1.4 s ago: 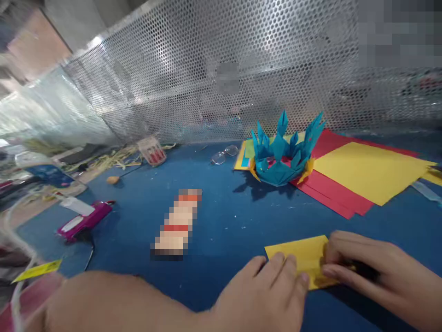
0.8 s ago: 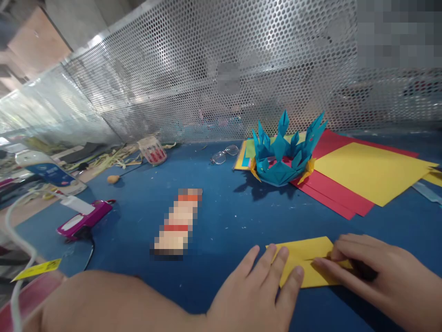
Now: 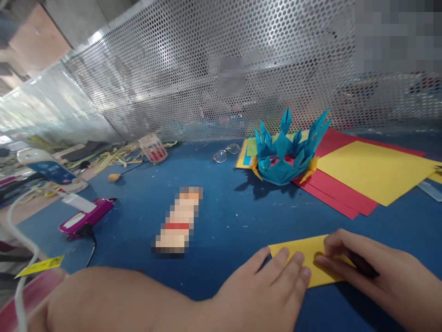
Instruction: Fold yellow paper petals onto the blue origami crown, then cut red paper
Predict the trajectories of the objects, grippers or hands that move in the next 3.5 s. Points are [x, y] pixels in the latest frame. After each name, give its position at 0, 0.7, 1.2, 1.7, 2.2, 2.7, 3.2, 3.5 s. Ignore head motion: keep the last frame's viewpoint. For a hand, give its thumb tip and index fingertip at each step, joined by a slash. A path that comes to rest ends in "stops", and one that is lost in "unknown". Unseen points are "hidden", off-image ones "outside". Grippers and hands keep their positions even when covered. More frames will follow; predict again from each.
left hand: [304, 309]/[308, 270] [306, 308]/[308, 274] [301, 305]/[302, 267] [304, 310]/[308, 272] [302, 312]/[305, 273] [302, 312]/[305, 274] [293, 311]/[290, 287] outside/[273, 293]
right hand: [323, 258]/[333, 263] [323, 257]/[320, 253] [317, 256]/[315, 252] [316, 252]/[313, 252] [319, 256]/[318, 257] [316, 251]/[317, 255] [313, 263]/[315, 253] [328, 265]/[315, 250]

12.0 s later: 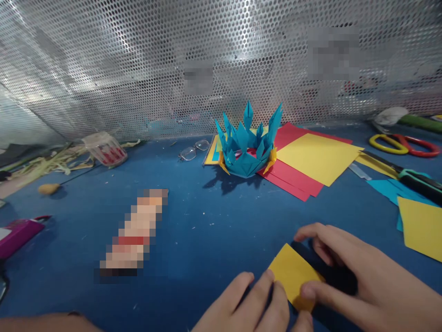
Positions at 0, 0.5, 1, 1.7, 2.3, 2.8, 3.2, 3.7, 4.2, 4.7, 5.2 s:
small folded yellow paper: [293, 277] [296, 277] [295, 280] [289, 234] [291, 267] [289, 272] [286, 268] [288, 260] [289, 257] stops
left hand: [290, 325]/[306, 306] [293, 319]/[307, 310] outside/[303, 315] outside/[303, 250] [275, 302]/[289, 277] [270, 298]/[277, 273] [265, 297]/[273, 276] [260, 302]/[261, 310] [280, 308]/[292, 283] [283, 307]/[289, 290] [282, 308]/[287, 288]
right hand: [303, 269]/[297, 247] [282, 240]/[319, 258] [281, 237]/[318, 256] [299, 245]/[304, 247] [317, 277]/[281, 282] [318, 298]/[294, 288] [322, 291]/[297, 283] [300, 283]/[299, 297] [286, 265]/[298, 278] [288, 264]/[293, 273] [290, 261]/[294, 264]

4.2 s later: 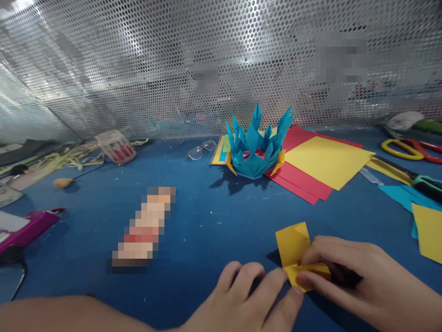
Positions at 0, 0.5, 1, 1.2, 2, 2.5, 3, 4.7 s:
small folded yellow paper: [299, 258] [297, 256] [296, 257] [298, 258] [294, 254] [299, 255] [298, 257] [296, 283]
left hand: [291, 309]/[302, 285] [294, 307]/[298, 292] [291, 309]/[297, 290] [297, 310]/[297, 293] [298, 303]/[312, 289] [297, 304]/[307, 289] [297, 303]/[296, 294] [285, 284]/[288, 297]
right hand: [296, 266]/[307, 280] [298, 266]/[302, 275] [300, 263]/[303, 266] [303, 258]/[314, 274] [299, 256]/[310, 263] [305, 256]/[313, 263] [320, 258]/[308, 261] [315, 283]/[296, 277]

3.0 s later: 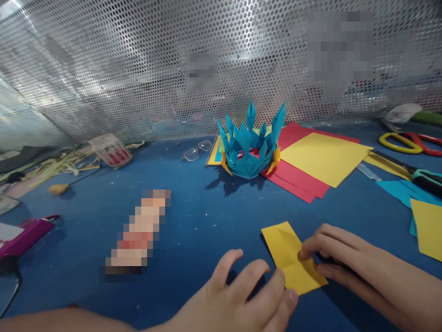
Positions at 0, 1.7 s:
small folded yellow paper: [292, 259] [289, 287]
left hand: [288, 309]/[290, 298] [275, 290]/[280, 302]
right hand: [314, 260]/[302, 263] [309, 285]/[289, 280]

